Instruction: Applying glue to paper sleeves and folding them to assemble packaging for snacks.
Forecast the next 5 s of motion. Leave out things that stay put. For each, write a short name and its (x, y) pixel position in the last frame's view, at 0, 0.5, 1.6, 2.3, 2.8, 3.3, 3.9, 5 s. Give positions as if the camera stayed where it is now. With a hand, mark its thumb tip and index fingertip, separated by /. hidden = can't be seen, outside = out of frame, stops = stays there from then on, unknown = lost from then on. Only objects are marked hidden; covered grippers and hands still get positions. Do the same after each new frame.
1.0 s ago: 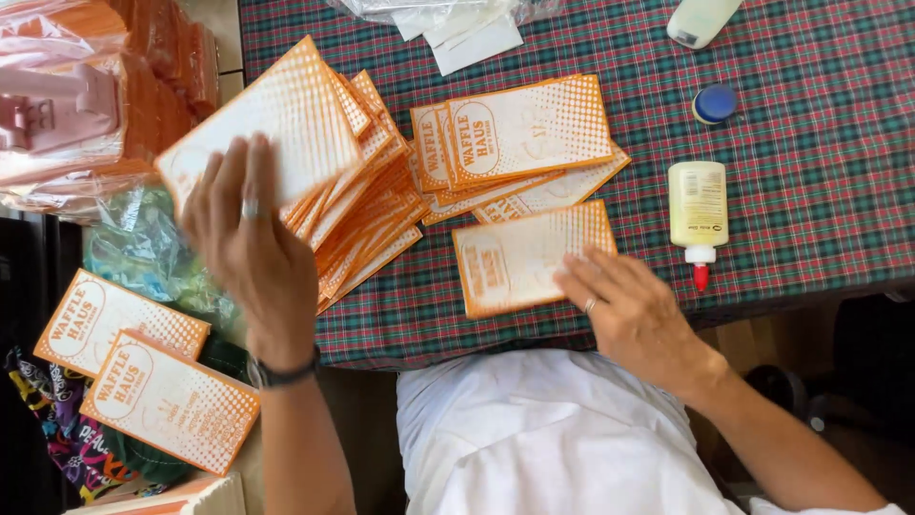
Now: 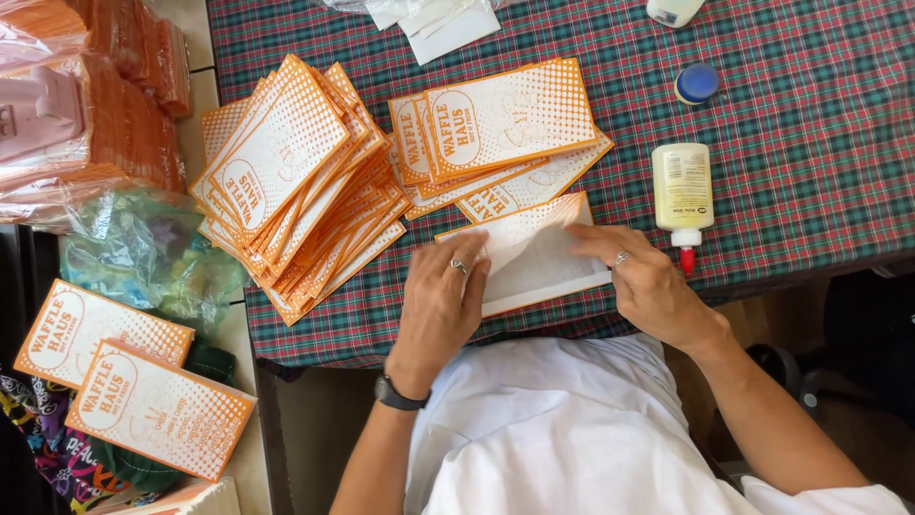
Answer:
orange and white Waffle Haus paper sleeve: (526, 255) (526, 246) (511, 213) (511, 216) (509, 213) (505, 208) (512, 218) (523, 255)
yellow glue bottle with red nozzle: (683, 193) (683, 192) (653, 177) (712, 253) (663, 271) (528, 309) (716, 184) (681, 186)
left hand: (485, 263)/(489, 235) (562, 248)/(549, 221) (581, 302)/(556, 197) (589, 294)/(558, 199) (563, 274)/(541, 245) (544, 221)/(555, 213) (569, 263)/(560, 243) (492, 315)/(500, 306)
right hand: (617, 254)/(570, 248) (685, 197)/(702, 160) (628, 193)/(665, 170) (692, 274)/(723, 244) (647, 288)/(671, 266) (514, 323)/(528, 297) (707, 180)/(726, 150) (605, 279)/(597, 281)

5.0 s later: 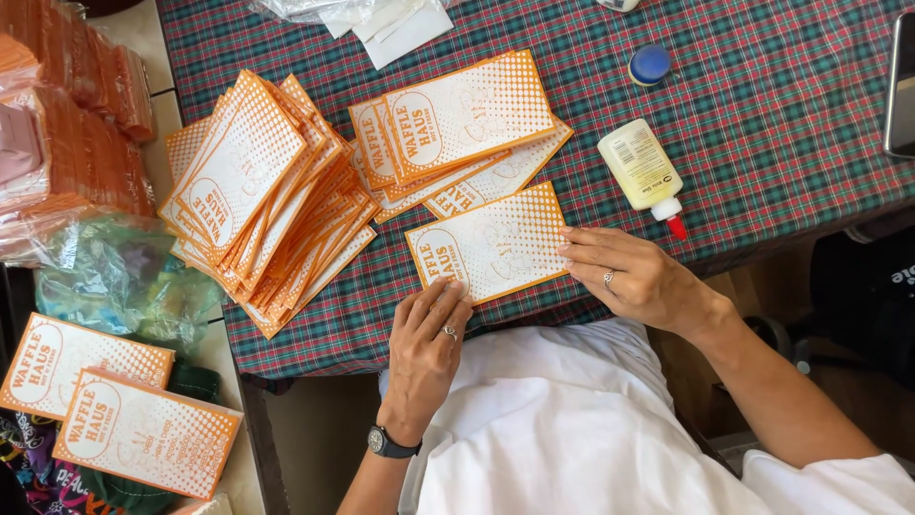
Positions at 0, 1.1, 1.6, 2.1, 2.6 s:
orange and white Waffle Haus paper sleeve: (490, 246) (491, 248) (484, 253) (491, 248) (481, 294)
left hand: (466, 307)/(473, 298) (463, 307)/(468, 298) (520, 237)/(506, 197) (401, 273)/(384, 229) (469, 319)/(486, 293)
right hand: (572, 262)/(564, 265) (570, 270)/(543, 198) (575, 269)/(535, 195) (573, 278)/(532, 191) (523, 161)/(493, 146)

